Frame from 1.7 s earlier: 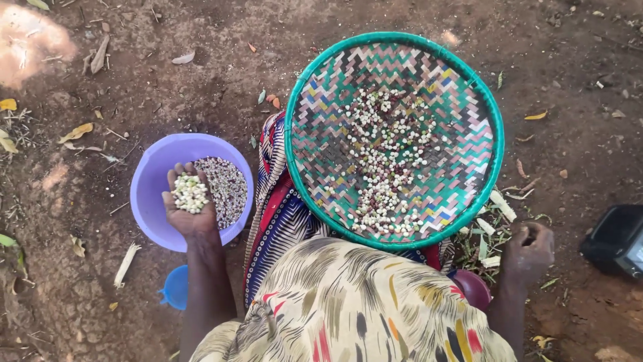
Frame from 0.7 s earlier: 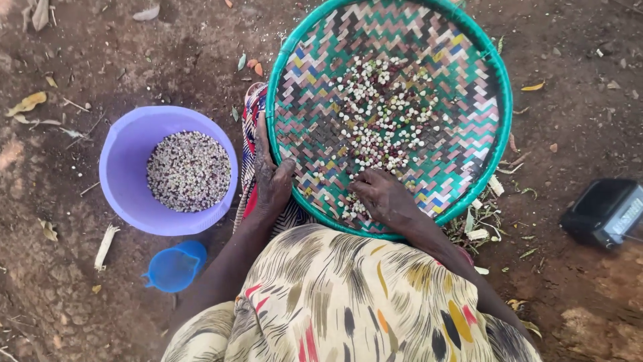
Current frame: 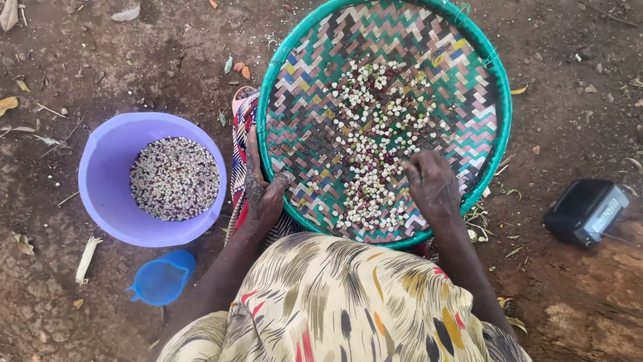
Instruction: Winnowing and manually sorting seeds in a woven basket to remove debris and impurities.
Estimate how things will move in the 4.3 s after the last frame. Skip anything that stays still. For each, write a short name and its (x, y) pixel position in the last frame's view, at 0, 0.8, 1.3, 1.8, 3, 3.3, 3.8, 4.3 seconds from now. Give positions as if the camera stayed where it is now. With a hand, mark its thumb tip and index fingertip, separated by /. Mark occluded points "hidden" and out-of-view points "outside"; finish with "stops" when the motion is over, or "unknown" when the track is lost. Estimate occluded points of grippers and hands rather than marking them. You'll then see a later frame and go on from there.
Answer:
round woven basket with green rim: (384, 119) (381, 122) (381, 125) (383, 129) (368, 134) (358, 140) (356, 148) (354, 148)
left hand: (283, 179)/(256, 131) (285, 176)/(253, 130) (285, 183)/(259, 134) (283, 180)/(251, 129) (282, 177)/(251, 131) (273, 167)/(250, 116) (264, 171)/(250, 113) (263, 159)/(248, 106)
right hand: (403, 162)/(411, 165) (356, 159)/(360, 161) (562, 194)/(605, 171) (366, 116)/(362, 113) (457, 115)/(495, 88) (465, 170)/(477, 122) (463, 189)/(482, 144) (454, 192)/(478, 150)

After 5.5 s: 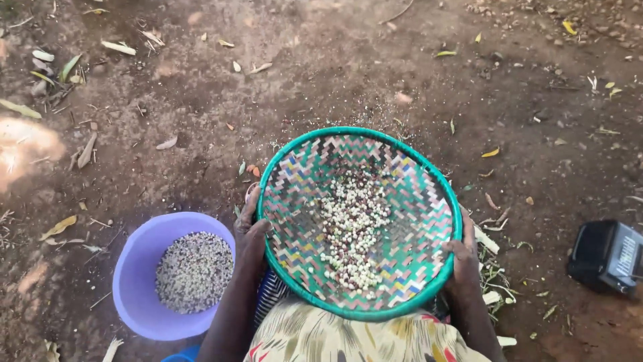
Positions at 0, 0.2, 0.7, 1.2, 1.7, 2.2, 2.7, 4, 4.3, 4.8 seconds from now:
round woven basket with green rim: (359, 223) (360, 219) (388, 200) (362, 221) (379, 212) (363, 218) (344, 219) (335, 211) stops
handful of pale and dark seeds: hidden hidden hidden hidden hidden hidden hidden (341, 259) (344, 251) (360, 236)
left hand: (265, 232)/(260, 191) (269, 221)/(263, 184) (258, 227)/(243, 174) (264, 230)/(257, 187) (265, 213)/(255, 172) (270, 222)/(260, 186) (259, 235)/(241, 196) (334, 258)/(331, 237) (351, 277)/(346, 247) (375, 230)/(383, 213)
right hand: (449, 252)/(454, 209) (451, 245)/(456, 212) (472, 247)/(473, 239) (454, 246)/(461, 203) (479, 240)/(485, 191) (452, 249)/(461, 209) (403, 230)/(405, 211) (347, 274)/(341, 238) (337, 263)/(336, 241) (362, 217)/(355, 209)

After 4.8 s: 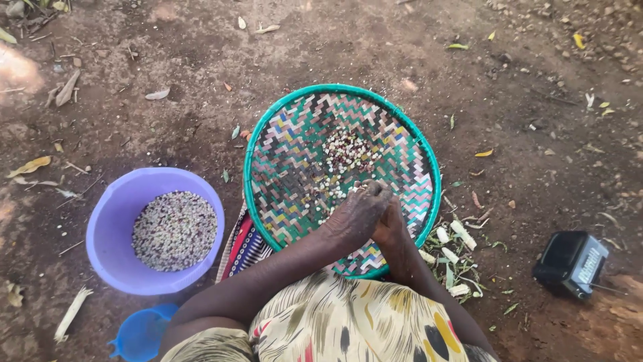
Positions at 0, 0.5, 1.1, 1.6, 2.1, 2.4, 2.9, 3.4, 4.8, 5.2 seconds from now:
handful of pale and dark seeds: (362, 212) (388, 197) (359, 201) (356, 202) (355, 206) (354, 202) (356, 190) (384, 217) (195, 237) (184, 232)
left hand: (379, 207)/(389, 193) (348, 182)/(369, 170) (341, 176)/(364, 164) (343, 179)/(367, 168) (350, 186)/(374, 174) (343, 180)/(368, 171) (331, 171)/(357, 148) (367, 213)/(384, 156) (171, 230)/(183, 212) (156, 212)/(130, 220)
right hand: (366, 194)/(360, 186) (421, 185)/(400, 169) (430, 199)/(400, 163) (386, 197)/(386, 186) (368, 194)/(367, 193) (430, 189)/(417, 192) (389, 196)/(371, 179) (372, 221)/(383, 177) (371, 217)/(377, 199) (373, 213)/(381, 196)

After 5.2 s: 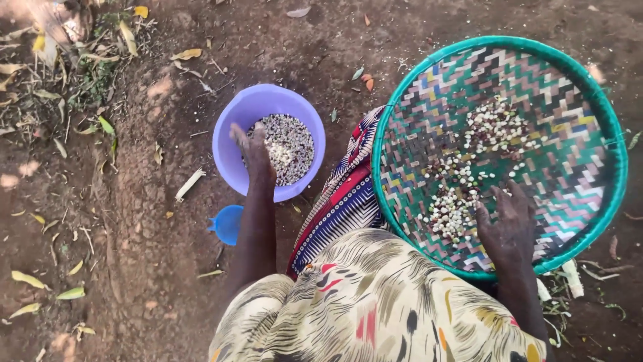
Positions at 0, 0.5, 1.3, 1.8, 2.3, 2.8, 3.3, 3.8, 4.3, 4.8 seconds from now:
handful of pale and dark seeds: hidden hidden hidden hidden (431, 206) (441, 195) (471, 196) (520, 197) (468, 190) (455, 185)
left hand: (262, 128)/(237, 128) (425, 163)/(428, 122) (411, 187)/(427, 164) (417, 180)/(426, 169) (412, 200)/(429, 173) (427, 207)/(428, 195) (487, 206)/(509, 195) (464, 159)/(499, 153) (456, 155)/(494, 150) (443, 152)/(480, 145)
right hand: (476, 206)/(492, 190) (456, 202)/(472, 182) (448, 169)/(452, 158) (439, 166)/(441, 154) (433, 221)/(438, 187) (436, 201)/(439, 185) (475, 179)/(462, 173) (586, 208)/(555, 164) (600, 235)/(612, 174) (526, 205)/(566, 189)

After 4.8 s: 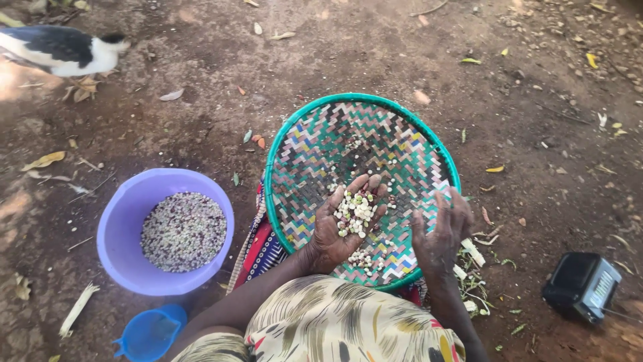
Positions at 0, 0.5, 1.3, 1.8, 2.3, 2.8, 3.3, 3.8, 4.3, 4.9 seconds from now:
round woven basket with green rim: (363, 191) (371, 184) (441, 173) (405, 202) (455, 159) (370, 182) (379, 177) (367, 181) (372, 174) (372, 174)
handful of pale and dark seeds: (355, 212) (194, 206) hidden hidden hidden hidden hidden hidden hidden hidden
left hand: (335, 188)/(362, 174) (168, 200)/(179, 179) (294, 189)/(269, 161) (297, 200)/(289, 155) (285, 186)/(257, 122) (269, 190)/(258, 146) (275, 187)/(269, 143) (274, 190)/(269, 147) (337, 177)/(336, 152) (335, 205)/(334, 173)
right hand: (416, 211)/(435, 190) (443, 233)/(447, 221) (485, 244)/(541, 195) (449, 243)/(480, 210) (486, 244)/(546, 201) (422, 233)/(455, 203) (367, 186)/(387, 156) (332, 228)/(327, 203) (357, 194)/(363, 171) (355, 171)/(370, 144)

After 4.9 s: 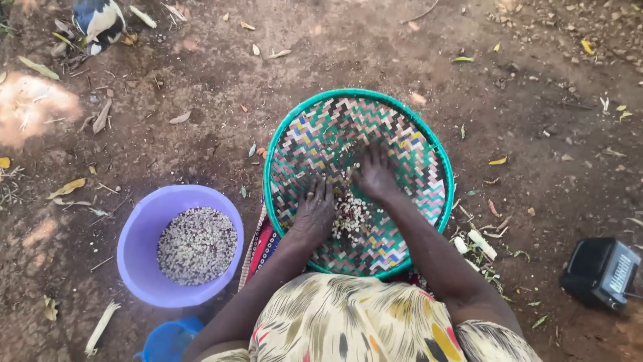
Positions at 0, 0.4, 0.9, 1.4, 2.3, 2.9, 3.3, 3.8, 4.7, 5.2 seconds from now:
handful of pale and dark seeds: hidden (349, 207) (346, 212) (353, 203) (368, 201) (288, 200) (195, 240) hidden hidden hidden
left hand: (334, 212)/(329, 181) (330, 223)/(332, 186) (332, 212)/(335, 197) (351, 215)/(346, 201) (334, 184)/(355, 172) (265, 180)/(284, 166) (184, 229)/(175, 237) (283, 199)/(263, 168) (308, 201)/(305, 171) (334, 246)/(338, 216)
right hand: (350, 177)/(362, 149) (360, 208)/(365, 182) (349, 225)/(349, 192) (352, 210)/(343, 197) (418, 193)/(385, 167) (364, 209)/(370, 183) (362, 210)/(368, 184) (345, 194)/(369, 169) (369, 212)/(357, 190) (359, 239)/(346, 221)

